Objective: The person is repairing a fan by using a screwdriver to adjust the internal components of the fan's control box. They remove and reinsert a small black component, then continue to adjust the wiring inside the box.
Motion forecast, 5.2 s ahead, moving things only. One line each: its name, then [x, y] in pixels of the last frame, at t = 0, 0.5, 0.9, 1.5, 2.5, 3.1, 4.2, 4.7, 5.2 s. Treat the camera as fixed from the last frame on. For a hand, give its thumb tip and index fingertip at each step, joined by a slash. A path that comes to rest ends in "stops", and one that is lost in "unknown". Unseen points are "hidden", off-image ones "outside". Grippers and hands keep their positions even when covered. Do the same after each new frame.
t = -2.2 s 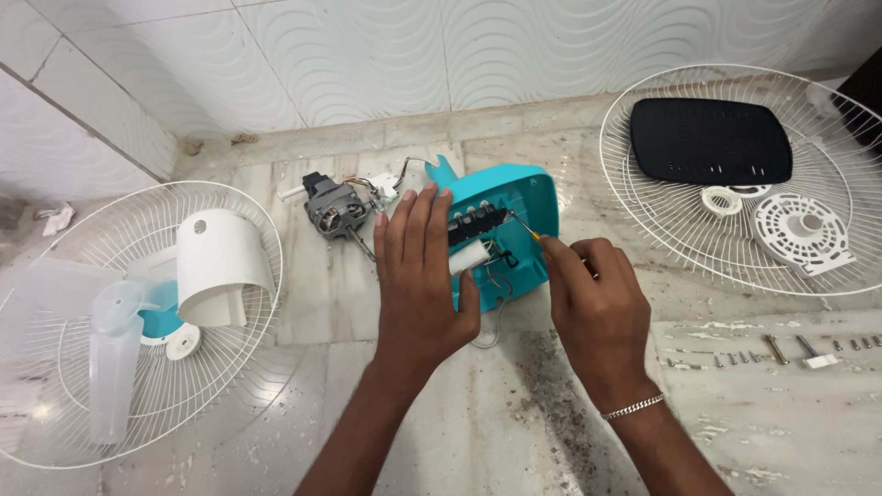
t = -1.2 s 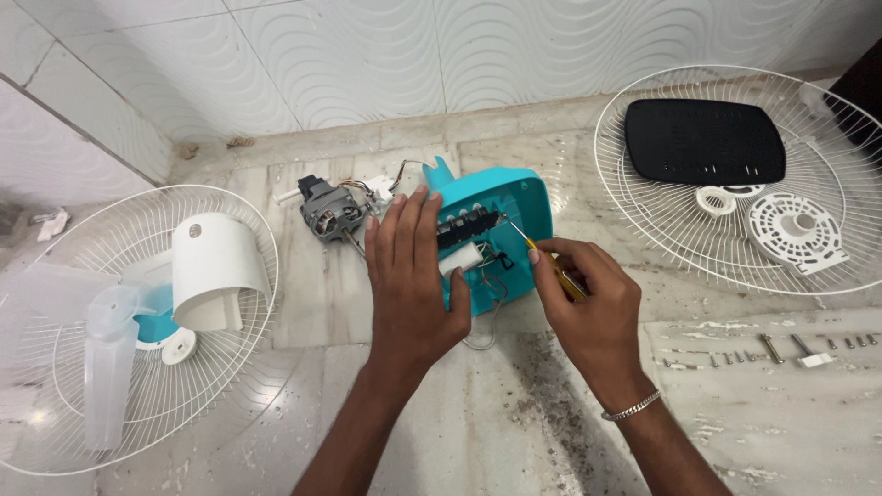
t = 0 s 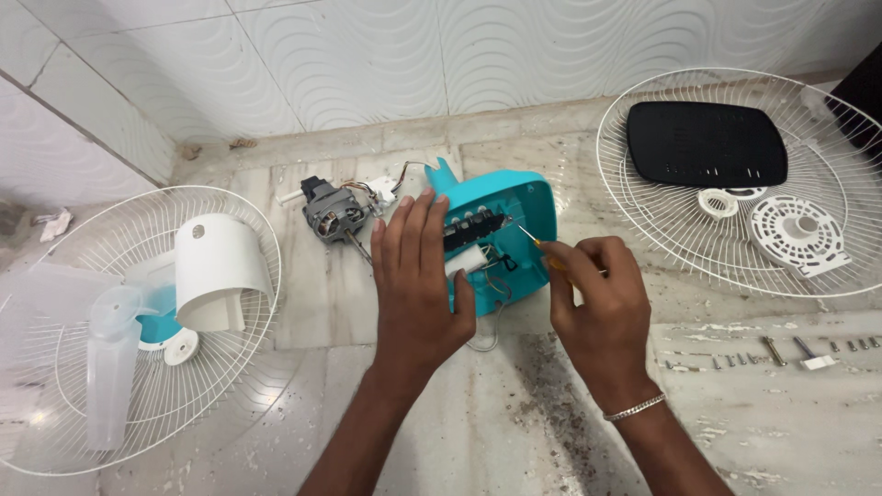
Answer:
yellow-handled screwdriver: [549, 256] [558, 264] [556, 264] [536, 242] [555, 261] [557, 263] [534, 239] [559, 263] [555, 264]

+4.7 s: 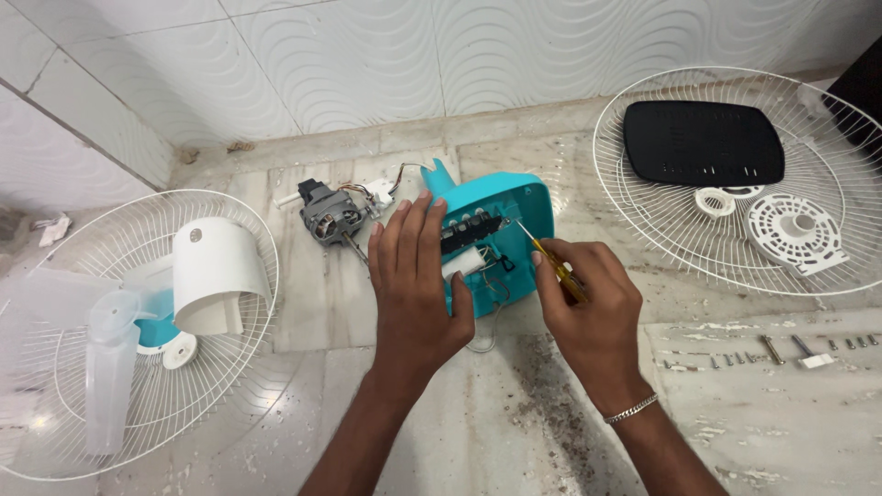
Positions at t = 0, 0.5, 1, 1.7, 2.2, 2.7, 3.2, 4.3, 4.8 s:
yellow-handled screwdriver: [554, 265] [550, 266] [543, 259] [548, 264] [548, 263] [554, 262] [614, 340] [599, 407] [599, 407]
teal fan base: [488, 242] [489, 243] [488, 243] [488, 243] [489, 243] [485, 245] [475, 250] [472, 250] [472, 242]
left hand: [455, 279]/[436, 203] [454, 280]/[437, 202] [454, 281]/[437, 204] [455, 278]/[436, 204] [455, 279]/[439, 204] [452, 276]/[436, 204] [439, 274]/[418, 206] stops
right hand: [539, 258]/[545, 243] [535, 261]/[538, 249] [534, 267]/[540, 246] [537, 263]/[541, 247] [533, 265]/[538, 246] [550, 266]/[551, 250] [610, 350]/[624, 352] [563, 311]/[575, 305] [517, 215]/[510, 234]

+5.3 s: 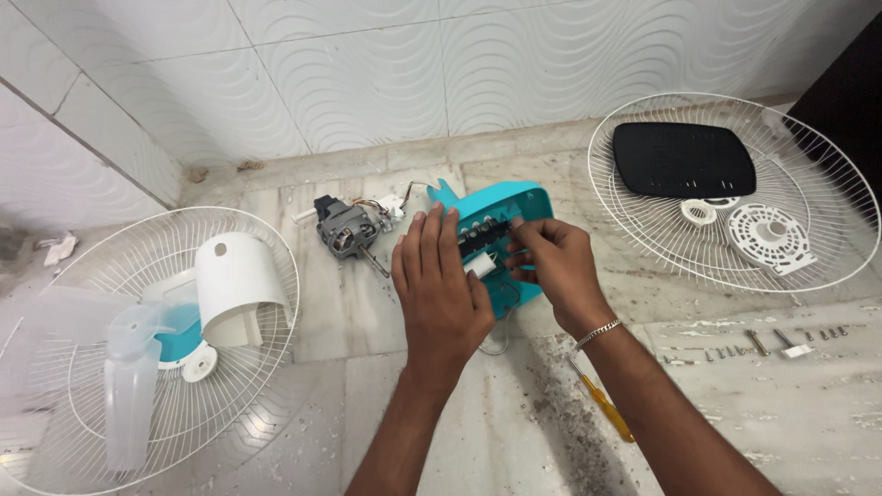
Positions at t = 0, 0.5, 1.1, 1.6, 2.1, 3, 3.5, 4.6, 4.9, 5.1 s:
teal fan base: [489, 249] [488, 252] [491, 251] [497, 257] [503, 258] stops
small metal screw: [513, 226] [514, 230] [538, 242] [660, 327] [711, 324] [685, 361] [683, 362] [670, 363] [667, 362] [675, 364]
right hand: [517, 221]/[511, 241] [512, 232]/[523, 230] [540, 248]/[545, 243] [665, 337]/[667, 329] [719, 331]/[718, 318] [686, 370]/[688, 362] [683, 373]/[687, 366] [671, 371]/[674, 362] [672, 371]/[671, 359] [686, 371]/[685, 356]

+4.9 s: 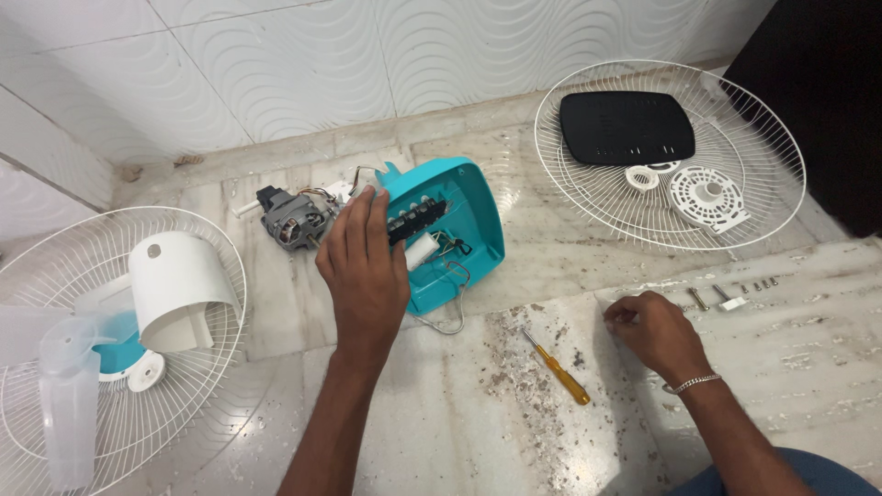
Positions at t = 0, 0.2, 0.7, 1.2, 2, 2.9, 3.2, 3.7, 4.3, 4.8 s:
left hand: [401, 245]/[381, 195] [400, 245]/[380, 194] [402, 245]/[381, 194] [401, 245]/[380, 193] [401, 243]/[381, 190] [402, 245]/[381, 193] [404, 246]/[386, 193] [410, 249]/[390, 193] [318, 212]/[330, 187] [334, 205]/[360, 221]
right hand: [613, 327]/[612, 317] [625, 326]/[624, 312] [623, 321]/[625, 317] [628, 321]/[630, 317] [614, 325]/[623, 320] [620, 292]/[631, 290] [550, 305]/[554, 305] [536, 308]/[540, 303] [476, 251]/[474, 248] [447, 206]/[454, 225]

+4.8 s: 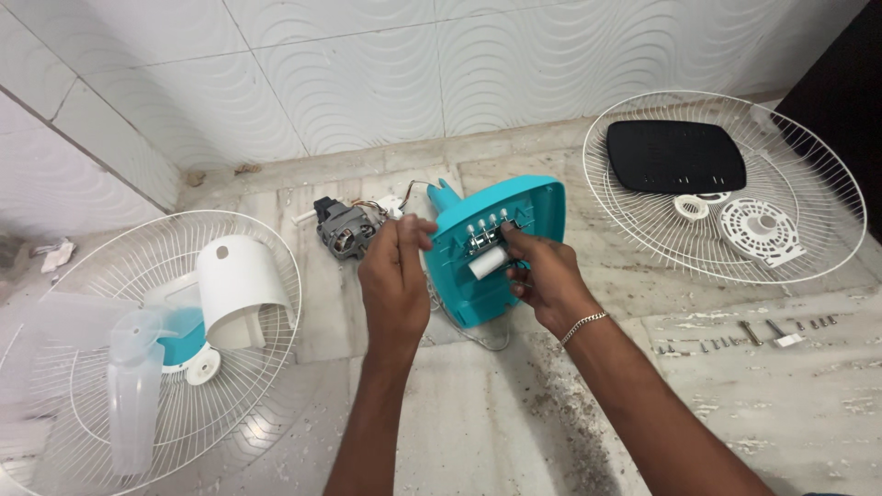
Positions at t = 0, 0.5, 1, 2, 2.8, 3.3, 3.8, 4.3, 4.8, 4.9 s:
black switch block with white buttons: [491, 234] [489, 229] [495, 257] [610, 281] [605, 292] [604, 296] [615, 289] [620, 287] [656, 288] [666, 285]
left hand: [409, 218]/[428, 235] [445, 232]/[438, 222] [444, 233]/[438, 223] [561, 307]/[559, 276] [525, 278]/[545, 310] [555, 309]/[553, 293] [550, 311]/[544, 273] [538, 303]/[537, 276] [529, 305]/[516, 261] [502, 289]/[487, 252]
right hand: [506, 226]/[510, 245] [508, 220]/[509, 238] [525, 240]/[521, 253] [616, 292]/[604, 288] [609, 298]/[604, 278] [605, 300]/[601, 288] [604, 308]/[607, 276] [592, 300]/[593, 268] [630, 289]/[626, 257] [641, 287]/[637, 258]

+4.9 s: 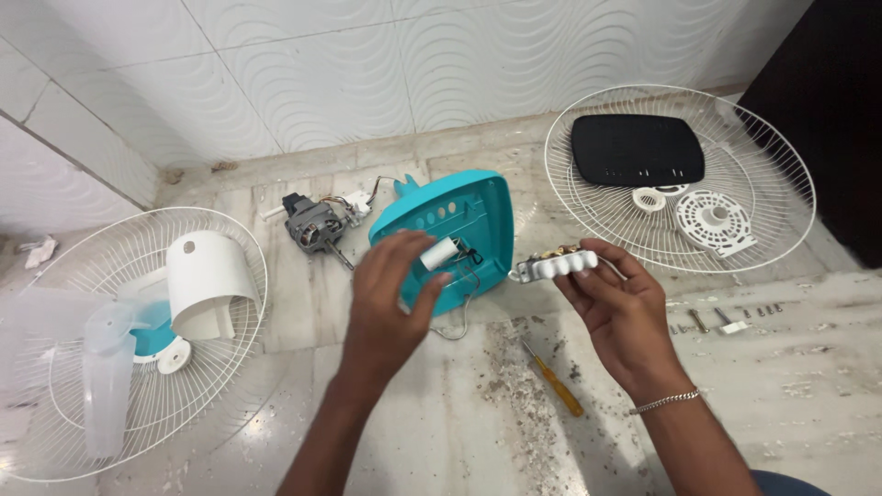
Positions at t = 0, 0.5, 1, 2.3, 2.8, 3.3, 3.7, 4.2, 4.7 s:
teal fan base: [441, 240] [441, 240] [441, 240] [455, 249] [451, 256] [459, 250] [464, 242] [466, 215] [477, 204]
black switch block with white buttons: [554, 265] [638, 270] [592, 303] [499, 329] stops
left hand: [446, 277]/[430, 241] [393, 303]/[380, 275] [422, 320]/[411, 296] [416, 289]/[399, 261] [413, 303]/[403, 279] [428, 307]/[407, 262] [420, 280]/[399, 236] [416, 305]/[429, 233] [403, 314]/[408, 263]
right hand: [585, 274]/[583, 246] [613, 275]/[611, 258] [587, 306]/[590, 289] [552, 293]/[567, 260] [486, 277]/[511, 209] [482, 238]/[517, 195] [448, 288]/[513, 192] [431, 283]/[460, 202] [475, 256]/[494, 178]

